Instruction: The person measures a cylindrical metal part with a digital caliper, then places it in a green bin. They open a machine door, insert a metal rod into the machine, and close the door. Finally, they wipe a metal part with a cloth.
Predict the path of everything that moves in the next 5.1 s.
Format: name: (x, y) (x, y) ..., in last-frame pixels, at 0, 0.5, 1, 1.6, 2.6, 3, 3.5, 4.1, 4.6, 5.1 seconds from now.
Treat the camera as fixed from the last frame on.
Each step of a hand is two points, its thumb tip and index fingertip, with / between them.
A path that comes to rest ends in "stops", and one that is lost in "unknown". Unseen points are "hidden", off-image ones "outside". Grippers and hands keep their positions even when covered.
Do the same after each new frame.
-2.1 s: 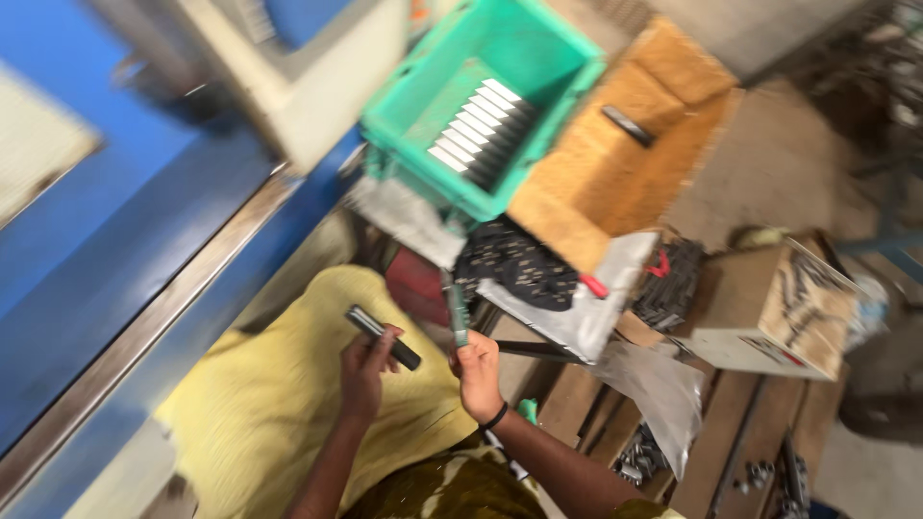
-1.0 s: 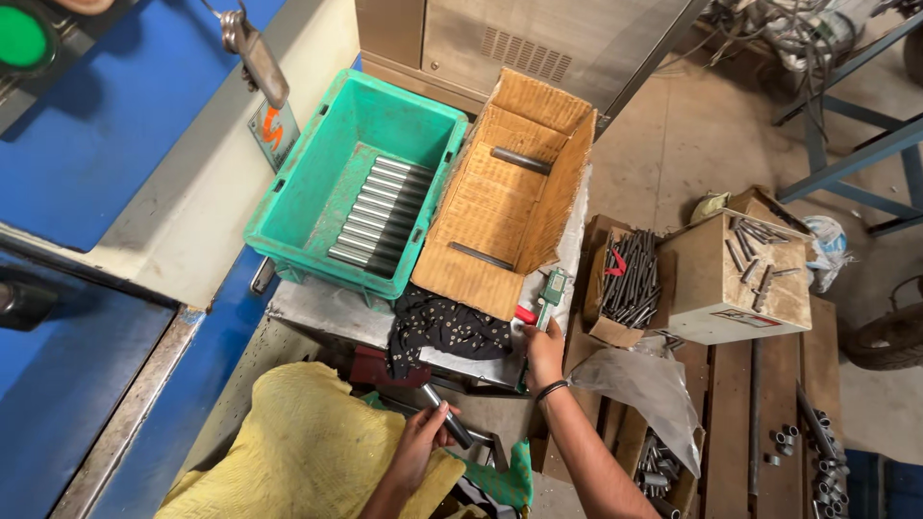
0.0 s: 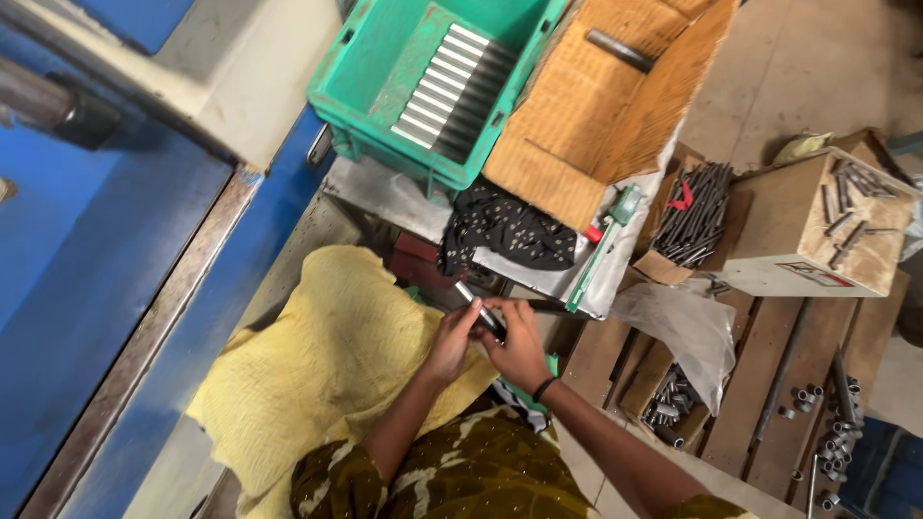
half-polished metal cylinder: (480, 310) (476, 305) (456, 281) (395, 95) (410, 153) (398, 140) stops
dark hollow metal cylinder: (619, 50) (619, 50) (619, 50) (619, 50) (619, 50) (619, 50) (580, 45) (558, 78) (578, 4) (255, 336)
left hand: (476, 303)/(492, 308) (456, 299)/(486, 305) (423, 273)/(464, 273) (418, 217)/(421, 205) (393, 183)/(395, 161) (401, 189)/(401, 161) (438, 199)/(442, 175) (438, 221)/(439, 195) (357, 251)/(361, 225) (194, 391)/(197, 362)
right hand: (483, 333)/(488, 302) (480, 328)/(480, 303) (470, 298)/(456, 286) (412, 116)/(413, 102) (443, 150)/(439, 147) (416, 103)/(427, 89) (574, 38)/(582, 41) (571, 73)/(573, 78) (566, 3)/outside (244, 359)/(224, 332)

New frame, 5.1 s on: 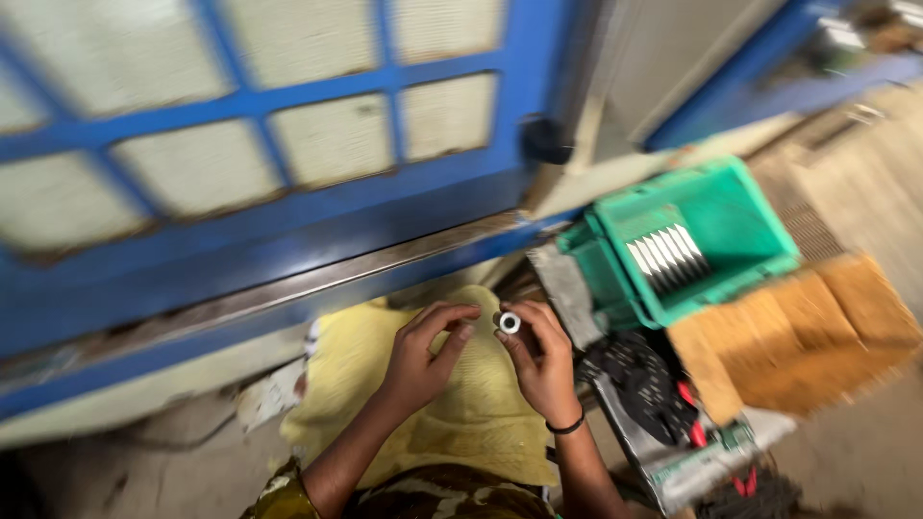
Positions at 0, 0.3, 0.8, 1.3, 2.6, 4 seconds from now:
dark hollow metal cylinder: (509, 324) (451, 353) (451, 363) (476, 337) (466, 357) (524, 356)
left hand: (468, 329)/(475, 313) (424, 353)/(427, 330) (443, 362)/(442, 364) (428, 350)/(441, 327) (437, 354)/(441, 340) (498, 351)/(510, 323)
right hand: (498, 333)/(507, 308) (443, 356)/(444, 330) (436, 377)/(434, 348) (495, 327)/(482, 308) (485, 342)/(468, 343) (540, 350)/(528, 348)

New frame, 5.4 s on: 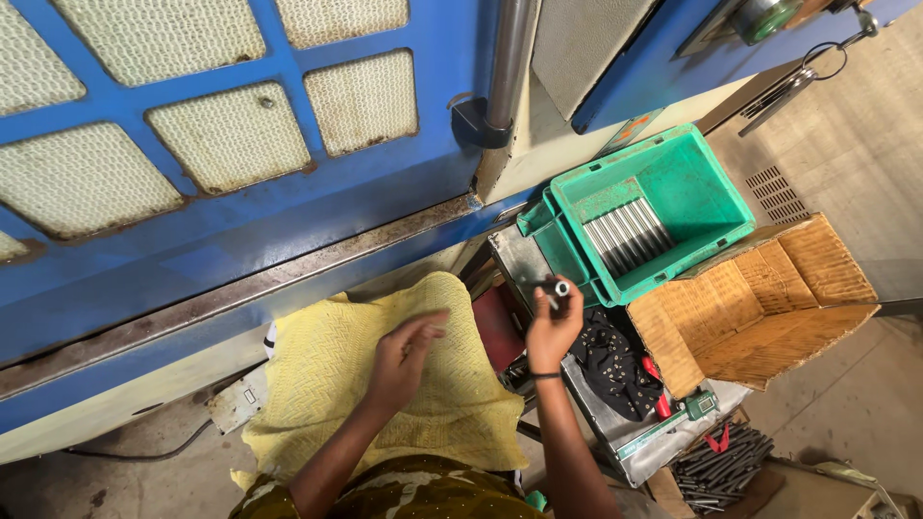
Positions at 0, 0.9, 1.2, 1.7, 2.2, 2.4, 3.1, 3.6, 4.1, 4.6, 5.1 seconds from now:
blue sliding machine door: (216, 144) (216, 144) (216, 144) (216, 144) (216, 144) (216, 144) (216, 144) outside outside outside outside
left hand: (430, 329)/(443, 311) (443, 335)/(458, 331) (435, 332)/(457, 332) (446, 338)/(459, 337) (452, 349)/(459, 342) (442, 340)/(456, 336) (468, 88)/(438, 9) (508, 13)/(497, 26) (496, 15)/(485, 45) (499, 24)/(493, 42) (502, 21)/(495, 43)
right hand: (538, 290)/(557, 277) (549, 289)/(568, 272) (549, 285)/(569, 267) (549, 285)/(568, 273) (549, 297)/(575, 284) (538, 306)/(568, 290) (449, 116)/(499, 73) (436, 108)/(489, 60) (430, 107)/(485, 63) (433, 107)/(488, 60) (436, 105)/(491, 59)

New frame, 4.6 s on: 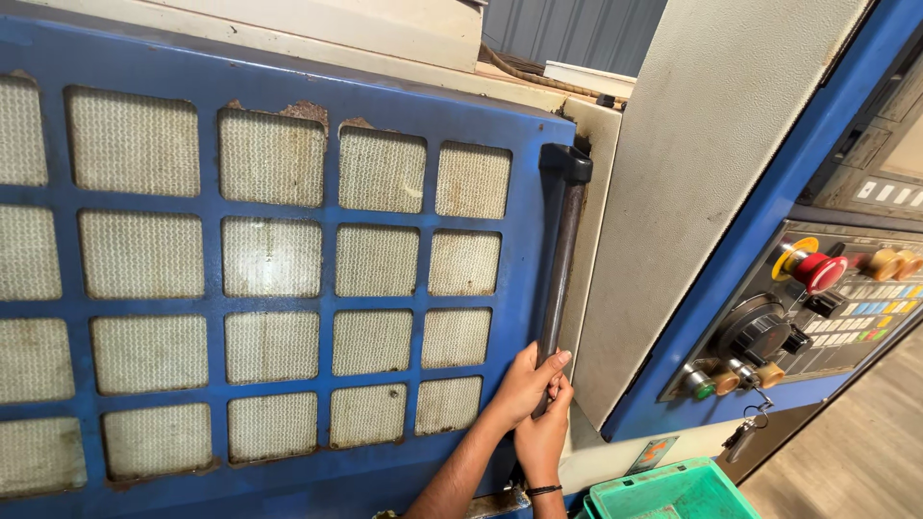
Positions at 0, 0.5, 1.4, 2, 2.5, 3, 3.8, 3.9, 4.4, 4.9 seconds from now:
blue sliding machine door: (274, 296) (276, 293) (274, 292) (268, 302) (215, 314) (129, 334) (122, 328) (91, 340) (5, 349) (7, 339)
left hand: (566, 354)/(561, 361) (568, 352)/(562, 362) (565, 353)/(560, 362) (561, 353)/(554, 363) (482, 363)/(473, 376) (367, 378)/(364, 392) (327, 380)/(326, 389) (286, 385)/(290, 396) (86, 395)/(57, 422) (32, 396)/outside
right hand: (517, 393)/(554, 370) (519, 393)/(556, 369) (515, 393)/(552, 370) (515, 395)/(545, 369) (433, 413)/(465, 385) (319, 445)/(363, 400) (278, 454)/(318, 409) (239, 462)/(283, 412) outside outside/(23, 480)

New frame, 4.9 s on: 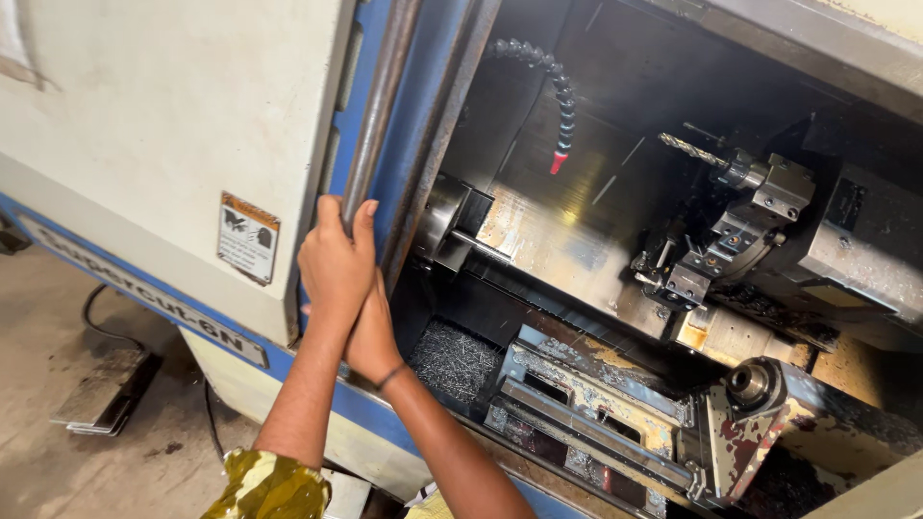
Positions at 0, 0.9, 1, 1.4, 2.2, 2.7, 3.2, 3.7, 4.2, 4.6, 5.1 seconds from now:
blue sliding machine door: (378, 151) (365, 148) (367, 148) (379, 164) (367, 238) stops
half-polished metal cylinder: (482, 247) (468, 242) (468, 243) (535, 285) (635, 427) (641, 446) (613, 419) outside outside outside outside
left hand: (369, 202)/(344, 214) (378, 224)/(352, 221) (381, 226)/(355, 221) (387, 230)/(359, 225) (570, 405)/(572, 361) (610, 422)/(604, 406) (588, 397)/(596, 400) outside outside outside outside
right hand: (314, 306)/(342, 259) (493, 251)/(483, 256) (493, 251)/(484, 256) (542, 280)/(537, 282) (619, 424)/(632, 410) (639, 453)/(667, 423) outside outside outside outside outside

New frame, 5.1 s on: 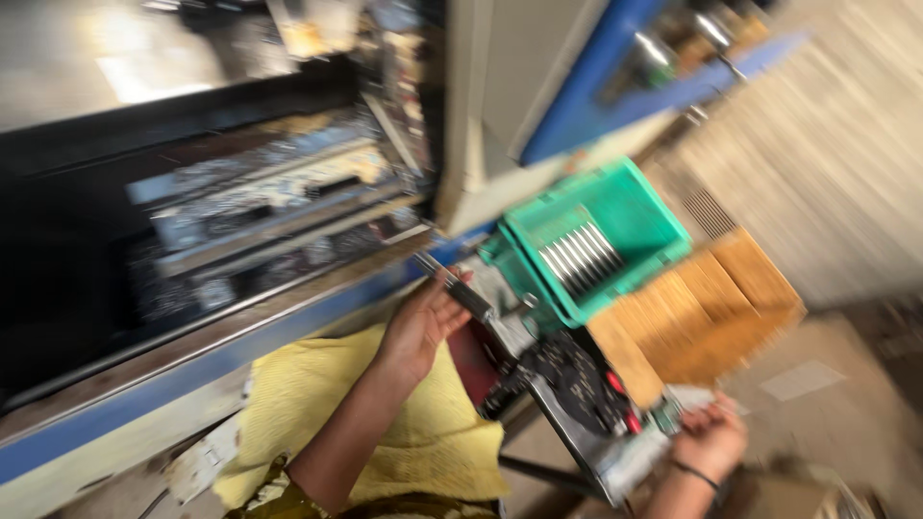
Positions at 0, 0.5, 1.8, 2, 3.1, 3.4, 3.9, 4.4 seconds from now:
half-polished metal cylinder: (456, 287) (238, 261) (162, 275) (172, 271) (179, 270) (183, 267) (174, 268) (171, 269)
long thin metal rod: hidden hidden (214, 197) (229, 194) (294, 304) (298, 316) (287, 339) (298, 355)
left hand: (438, 275)/(456, 272) (212, 261)/(232, 250) (126, 275)/(149, 268) (131, 276)/(149, 265) (144, 266)/(167, 262) (154, 261)/(180, 256) (143, 257)/(172, 245) (143, 243)/(167, 249)
right hand: (724, 403)/(721, 388) (387, 294)/(383, 282) (230, 265)/(231, 263) (246, 261)/(247, 259) (357, 339)/(349, 332) (349, 349)/(341, 342) (341, 374)/(319, 327) (348, 380)/(324, 351)

